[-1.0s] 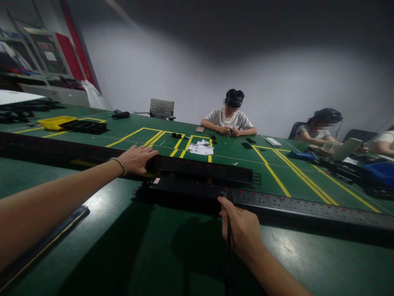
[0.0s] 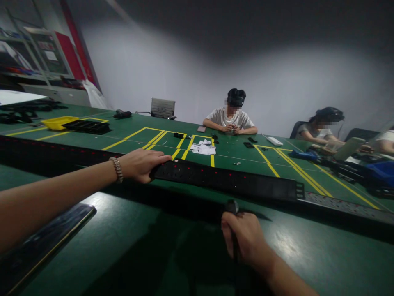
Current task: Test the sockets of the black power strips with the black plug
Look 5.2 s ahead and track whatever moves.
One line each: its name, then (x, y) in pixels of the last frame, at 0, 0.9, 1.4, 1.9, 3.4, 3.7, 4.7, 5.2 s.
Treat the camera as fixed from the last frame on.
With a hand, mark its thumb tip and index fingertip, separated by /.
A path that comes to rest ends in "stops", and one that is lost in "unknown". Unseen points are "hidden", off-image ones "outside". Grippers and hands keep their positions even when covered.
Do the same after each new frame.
black plug with cable: (231, 208) (244, 219) (267, 220) (286, 216) (289, 213) (255, 205) (247, 204) (244, 196)
long black power strip: (148, 169) (209, 189) (234, 192) (246, 191) (273, 214) (279, 218) (296, 230) (307, 232)
left hand: (152, 175)/(171, 161) (224, 208)/(231, 189) (272, 215)/(266, 193) (286, 211)/(277, 192) (251, 208)/(239, 193) (200, 202)/(192, 184) (258, 224)/(252, 213) unknown
right hand: (224, 223)/(220, 224) (237, 250)/(228, 247) (243, 250)/(242, 253) (258, 239)/(257, 239) (258, 243)/(260, 229) (252, 241)/(242, 200) (254, 246)/(250, 199) unknown

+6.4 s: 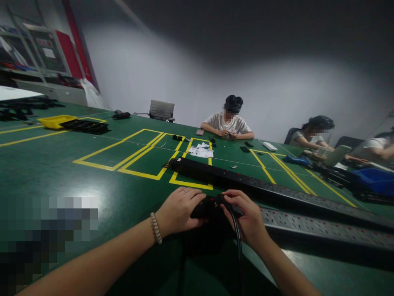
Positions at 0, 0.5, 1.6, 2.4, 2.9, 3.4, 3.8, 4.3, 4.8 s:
black plug with cable: (222, 200) (221, 201) (215, 206) (214, 204) (215, 202) (228, 198) (229, 199) (223, 202) (223, 203)
left hand: (203, 219)/(207, 196) (203, 218)/(207, 198) (203, 219)/(213, 196) (201, 220)/(214, 193) (202, 219)/(215, 195) (205, 218)/(206, 189) (195, 217)/(196, 189) (191, 215)/(196, 186) (195, 216)/(198, 189)
right hand: (225, 205)/(224, 202) (223, 206)/(220, 203) (220, 212)/(213, 209) (219, 211)/(213, 212) (221, 212)/(212, 208) (230, 204)/(231, 205) (231, 206)/(234, 202) (226, 208)/(224, 204) (226, 209)/(223, 205)

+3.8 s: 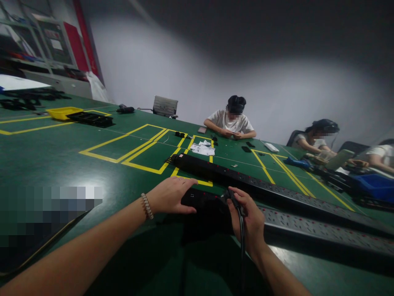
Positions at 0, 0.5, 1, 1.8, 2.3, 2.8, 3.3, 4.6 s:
black plug with cable: (229, 195) (223, 197) (223, 198) (221, 200) (219, 201) (218, 201) (218, 200) (234, 195)
left hand: (195, 210)/(197, 184) (191, 208)/(197, 181) (195, 209)/(200, 184) (208, 217)/(218, 198) (206, 215)/(218, 196) (204, 217)/(218, 195) (205, 216)/(219, 195) (208, 216)/(217, 194)
right hand: (230, 201)/(233, 198) (225, 203)/(223, 198) (226, 204)/(223, 200) (225, 205)/(219, 202) (223, 207)/(216, 207) (223, 209)/(214, 204) (223, 209)/(215, 202) (238, 202)/(238, 202)

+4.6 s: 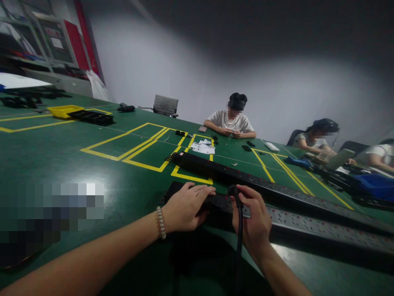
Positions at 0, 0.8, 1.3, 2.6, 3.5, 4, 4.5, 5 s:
black plug with cable: (233, 192) (230, 195) (220, 194) (214, 197) (214, 194) (223, 192) (234, 193) (220, 194)
long black power strip: (292, 228) (291, 226) (287, 225) (285, 225) (285, 225) (285, 225) (278, 225) (275, 225)
left hand: (207, 212)/(217, 191) (194, 206)/(198, 180) (205, 211)/(213, 188) (202, 210)/(215, 191) (201, 210)/(215, 189) (203, 210)/(213, 188) (198, 214)/(203, 184) (202, 213)/(210, 189)
right hand: (237, 199)/(237, 199) (232, 201)/(234, 196) (222, 200)/(219, 194) (218, 205)/(209, 198) (218, 205)/(210, 200) (226, 201)/(225, 196) (233, 199)/(235, 194) (223, 201)/(221, 195)

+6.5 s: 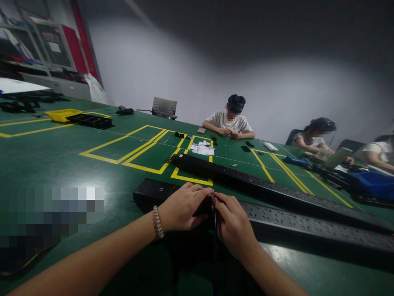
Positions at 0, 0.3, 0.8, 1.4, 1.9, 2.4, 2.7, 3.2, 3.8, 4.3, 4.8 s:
black plug with cable: (213, 199) (213, 198) (220, 193) (225, 196) (229, 193) (218, 194) (216, 193) (213, 196) (212, 197) (212, 195) (228, 190)
long black power strip: (278, 227) (278, 227) (278, 227) (278, 227) (273, 222) stops
left hand: (204, 215)/(215, 192) (203, 215)/(215, 193) (205, 215)/(215, 194) (207, 216)/(210, 186) (194, 208)/(199, 183) (203, 210)/(210, 188) (206, 212)/(212, 190) stops
right hand: (218, 208)/(209, 201) (218, 209)/(209, 201) (223, 206)/(216, 200) (229, 205)/(228, 197) (231, 200)/(232, 195) (221, 201)/(219, 194) (222, 203)/(215, 195) (217, 202)/(208, 198) (216, 205)/(207, 198) (218, 207)/(208, 197) (230, 200)/(229, 192)

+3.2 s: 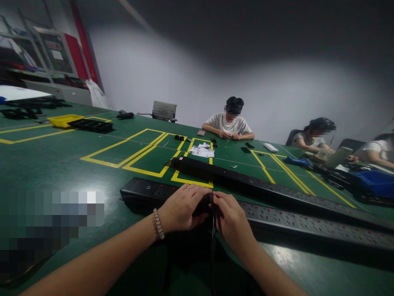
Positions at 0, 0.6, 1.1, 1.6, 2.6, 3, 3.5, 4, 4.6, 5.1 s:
black plug with cable: (212, 198) (211, 200) (212, 197) (227, 192) (226, 196) (220, 196) (218, 195) (214, 197) stops
left hand: (205, 213)/(213, 193) (204, 213)/(214, 193) (203, 213)/(213, 191) (204, 214)/(213, 191) (195, 210)/(201, 185) (204, 215)/(213, 193) (205, 214)/(212, 193) (204, 213)/(212, 194) stops
right hand: (217, 205)/(208, 200) (216, 208)/(207, 200) (217, 210)/(208, 200) (229, 202)/(228, 194) (230, 205)/(229, 195) (225, 205)/(221, 195) (224, 205)/(217, 195) (221, 205)/(212, 198) (219, 208)/(210, 201) (218, 208)/(210, 199)

